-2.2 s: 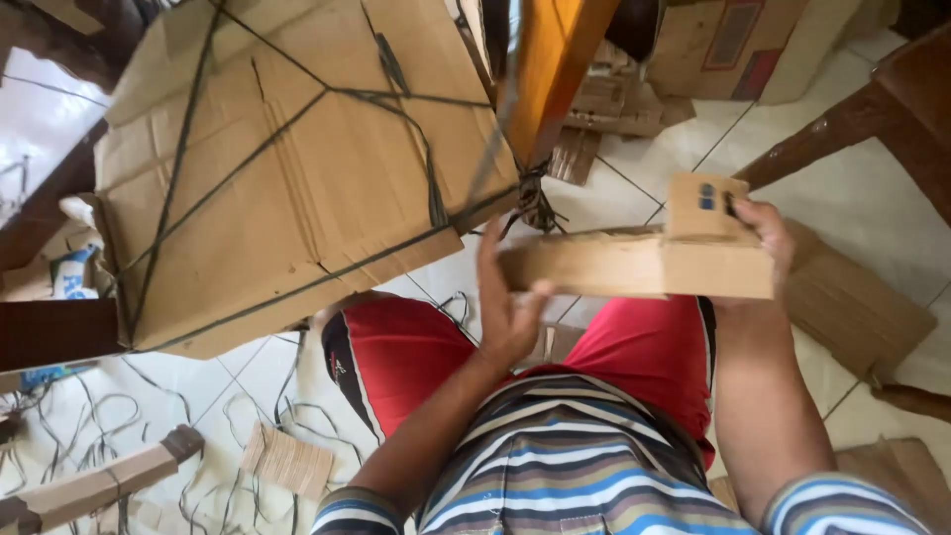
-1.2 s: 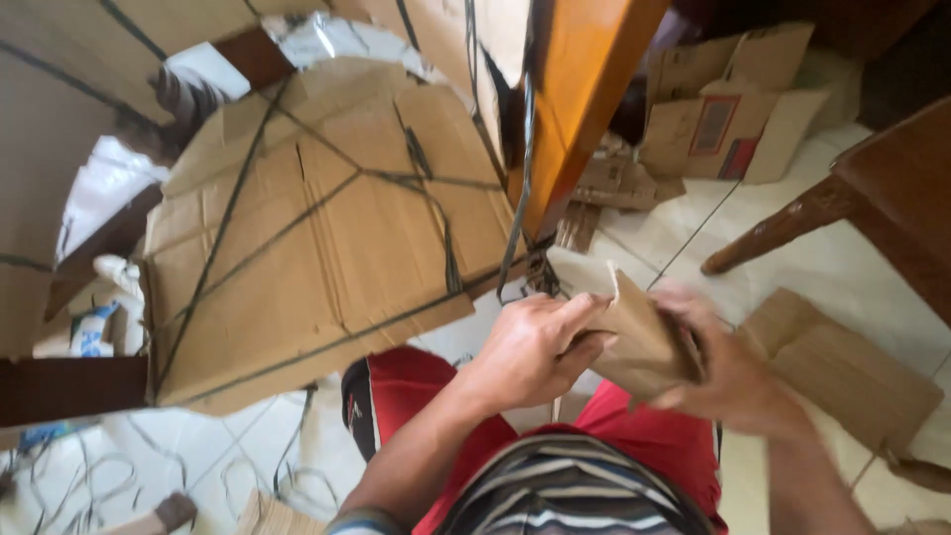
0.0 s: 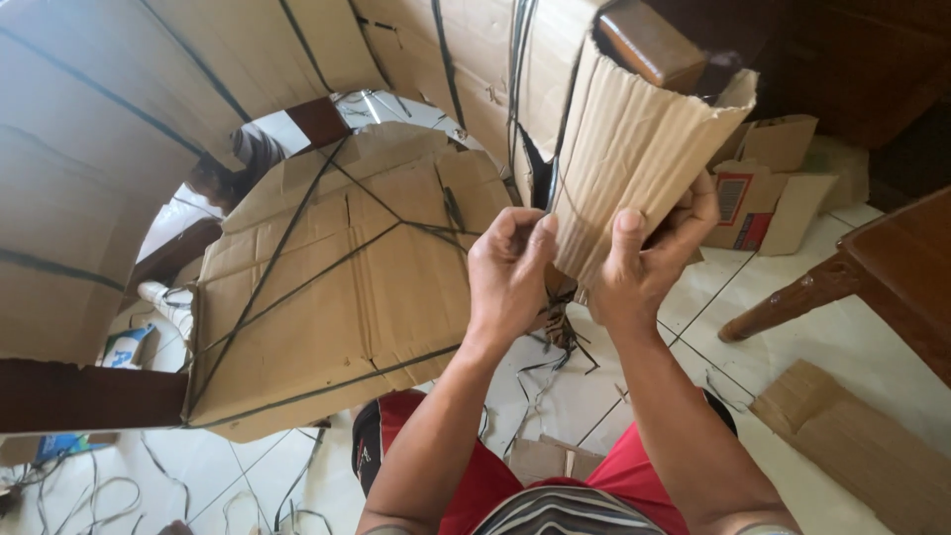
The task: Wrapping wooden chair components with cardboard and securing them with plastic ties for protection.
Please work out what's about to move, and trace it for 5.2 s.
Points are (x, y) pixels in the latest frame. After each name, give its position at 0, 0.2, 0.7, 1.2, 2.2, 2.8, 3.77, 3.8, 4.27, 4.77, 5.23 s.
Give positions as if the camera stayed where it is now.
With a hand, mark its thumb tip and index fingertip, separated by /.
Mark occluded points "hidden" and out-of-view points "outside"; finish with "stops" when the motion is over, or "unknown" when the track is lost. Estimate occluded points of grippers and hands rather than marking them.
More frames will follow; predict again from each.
folded corrugated cardboard piece: (632, 171) (627, 146) (609, 149) (584, 157) (600, 150) (605, 142) (631, 142) stops
dark grey plastic tie: (554, 186) (554, 186) hidden hidden (612, 244) (617, 260) (651, 232) (650, 232) (645, 233) (646, 239) (646, 219)
left hand: (551, 219)/(550, 219) (566, 223)/(557, 213) (634, 224)/(549, 170) (595, 216)/(545, 163) (622, 198)/(555, 160) (602, 210)/(586, 240) (660, 183)/(662, 217) (655, 183)/(655, 216) (672, 183)/(672, 220) (673, 185)/(672, 230) (652, 210)/(654, 239)
right hand: (627, 207)/(699, 163) (613, 199)/(672, 170) (626, 224)/(607, 182) (657, 96)/(688, 36) (640, 296)/(626, 302) (638, 313)/(619, 326) (596, 269)/(608, 242) (578, 275)/(598, 246) (619, 271)/(618, 240) (564, 297)/(572, 264) (645, 283)/(647, 267)

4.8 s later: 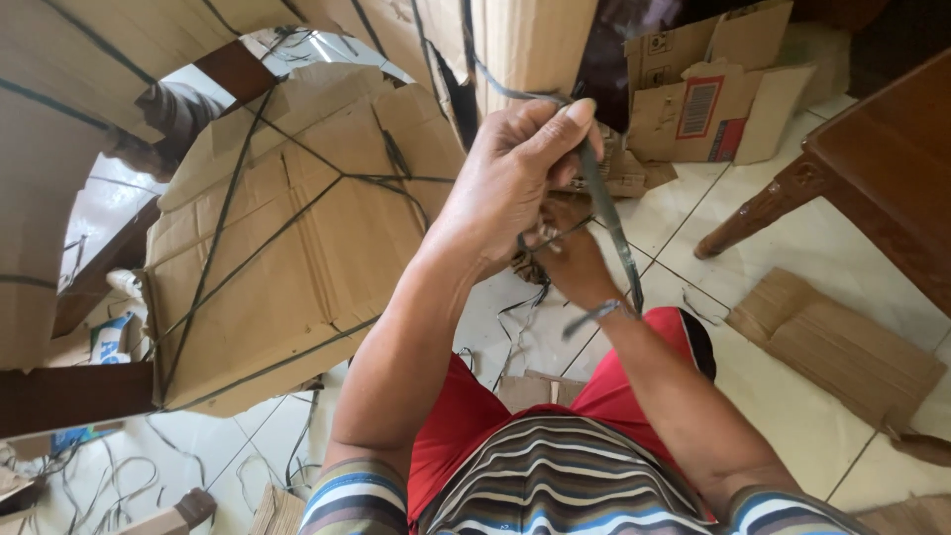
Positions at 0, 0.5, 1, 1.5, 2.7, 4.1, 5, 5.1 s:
dark grey plastic tie: (590, 166) (597, 143) (613, 114) (596, 173) (549, 136) (570, 134) (550, 96) (547, 99)
left hand: (588, 102)/(597, 154) (577, 134)/(585, 166) (615, 127)/(609, 170) (589, 144)/(577, 143) (576, 143)/(586, 137) (598, 149)/(594, 153) (485, 115)/(495, 145) (476, 93)/(495, 134)
right hand: (520, 238)/(527, 202) (612, 211)/(613, 193) (657, 191)/(645, 209) (671, 255)/(658, 257) (625, 118)/(603, 94) (654, 176)/(679, 86) (707, 44)/(683, 53) (720, 28)/(693, 55)

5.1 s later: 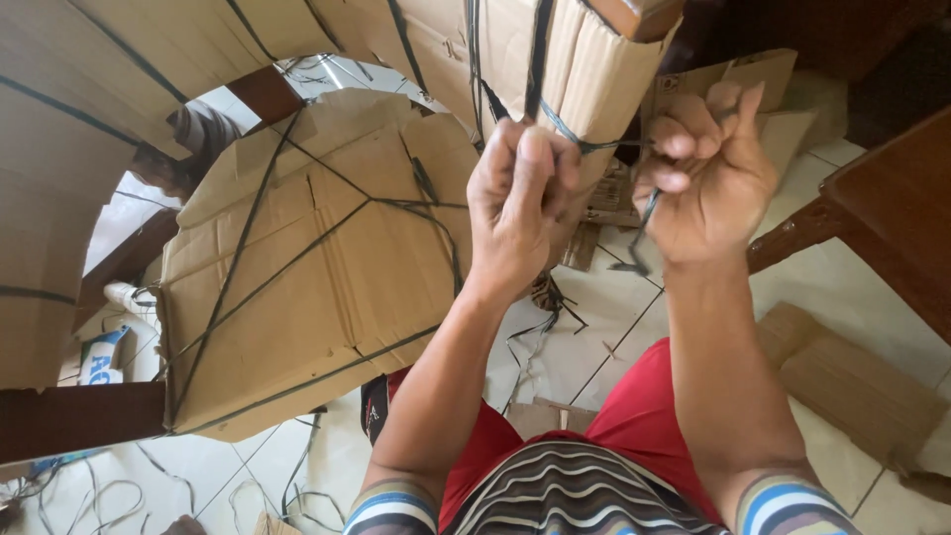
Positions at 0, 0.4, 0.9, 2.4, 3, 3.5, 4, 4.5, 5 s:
dark grey plastic tie: (594, 146) (600, 122) (597, 130) (620, 135) (608, 127) (622, 144) (637, 150) (653, 123) (642, 137)
left hand: (540, 141)/(550, 178) (542, 78)/(530, 130) (563, 97)/(547, 132) (555, 95)/(555, 120) (561, 84)/(540, 118) (601, 121)/(561, 141) (599, 122)/(552, 160) (597, 126)/(556, 162) (599, 132)/(578, 156)
right hand: (752, 87)/(730, 112) outside/(748, 51) (631, 110)/(679, 62) (680, 247)/(644, 244) outside/(737, 21) (651, 155)/(648, 140) (760, 189)/(738, 178) (916, 237)/(893, 218) (642, 183)/(626, 167)

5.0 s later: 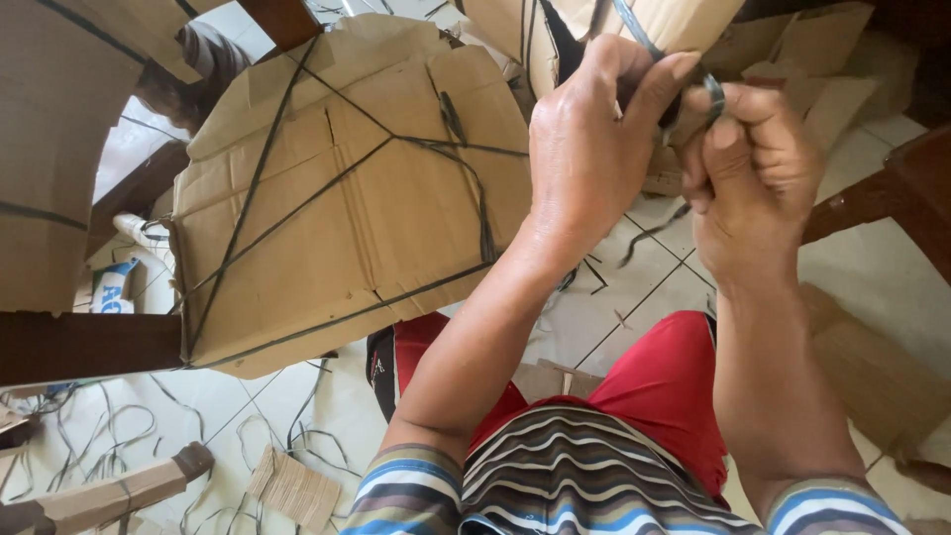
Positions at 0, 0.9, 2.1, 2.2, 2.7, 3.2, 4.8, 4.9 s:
dark grey plastic tie: (706, 86) (659, 82) (683, 74) (683, 77) (695, 71) (695, 71) hidden hidden
left hand: (680, 66)/(644, 97) (644, 112)/(647, 122) (569, 93)/(567, 60) (544, 119)/(520, 78) (578, 214)/(554, 185) (604, 188)/(547, 135) unknown
right hand: (722, 131)/(697, 114) (660, 140)/(669, 74) (795, 13)/(804, 41) (787, 59)/(776, 43) (588, 205)/(603, 182) (594, 192)/(603, 176) (538, 311)/(538, 302) (557, 286)/(557, 295)

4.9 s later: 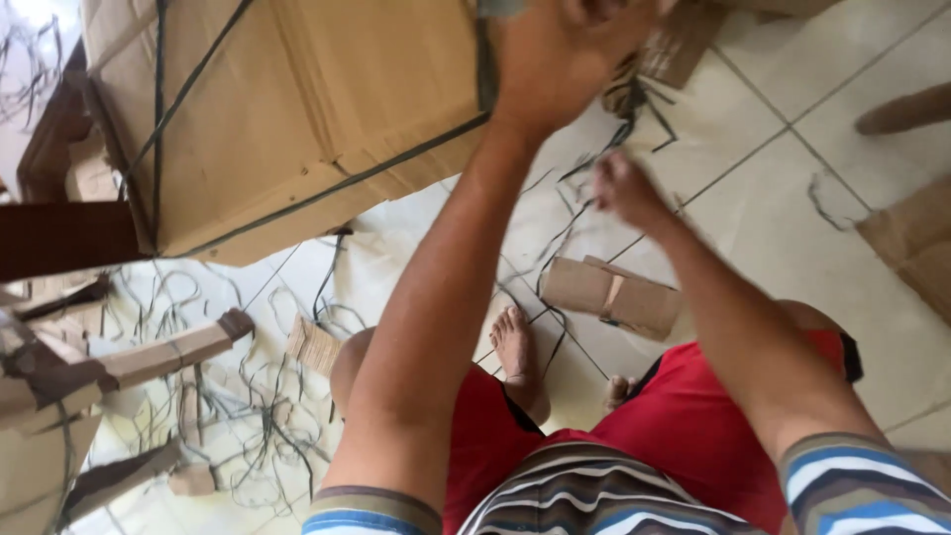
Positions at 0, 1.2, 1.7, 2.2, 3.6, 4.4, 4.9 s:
thin black plastic tie: (572, 223) (654, 225) stops
left hand: (665, 2)/(605, 45) (639, 7)/outside (541, 243)/(532, 225) (445, 293)/(456, 295) (414, 316)/(424, 333) outside/(251, 505) outside
right hand: (598, 164)/(597, 175) (691, 197)/(684, 178) (573, 198)/(550, 193) (346, 200)/(360, 124) (370, 178)/(367, 110) (489, 468)/(496, 435) outside

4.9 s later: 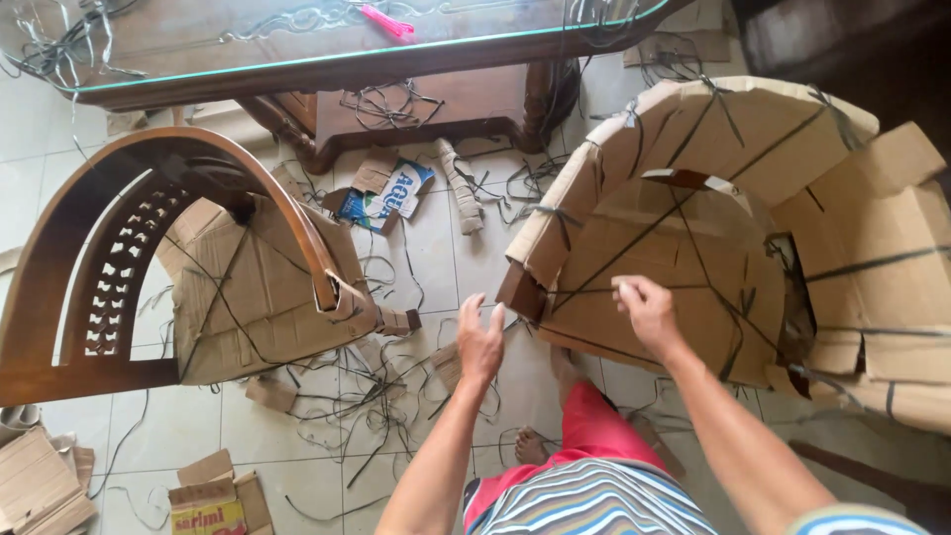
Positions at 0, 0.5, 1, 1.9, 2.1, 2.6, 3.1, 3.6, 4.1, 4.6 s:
long silvery grey plastic tie: (597, 18) (597, 18) outside (690, 340) (733, 340) (802, 494) outside outside outside (793, 468)
left hand: (498, 306)/(483, 295) (515, 235)/(497, 235) (526, 231)/(497, 229) (577, 337)/(557, 343) (566, 331)/(564, 355) (763, 507)/(795, 450) outside outside outside (817, 441)/(818, 439)
right hand: (622, 287)/(611, 286) (549, 41)/(550, 21) (515, 25)/outside (716, 366)/(718, 355) (808, 405)/(818, 393) outside outside outside outside (880, 510)/(860, 514)

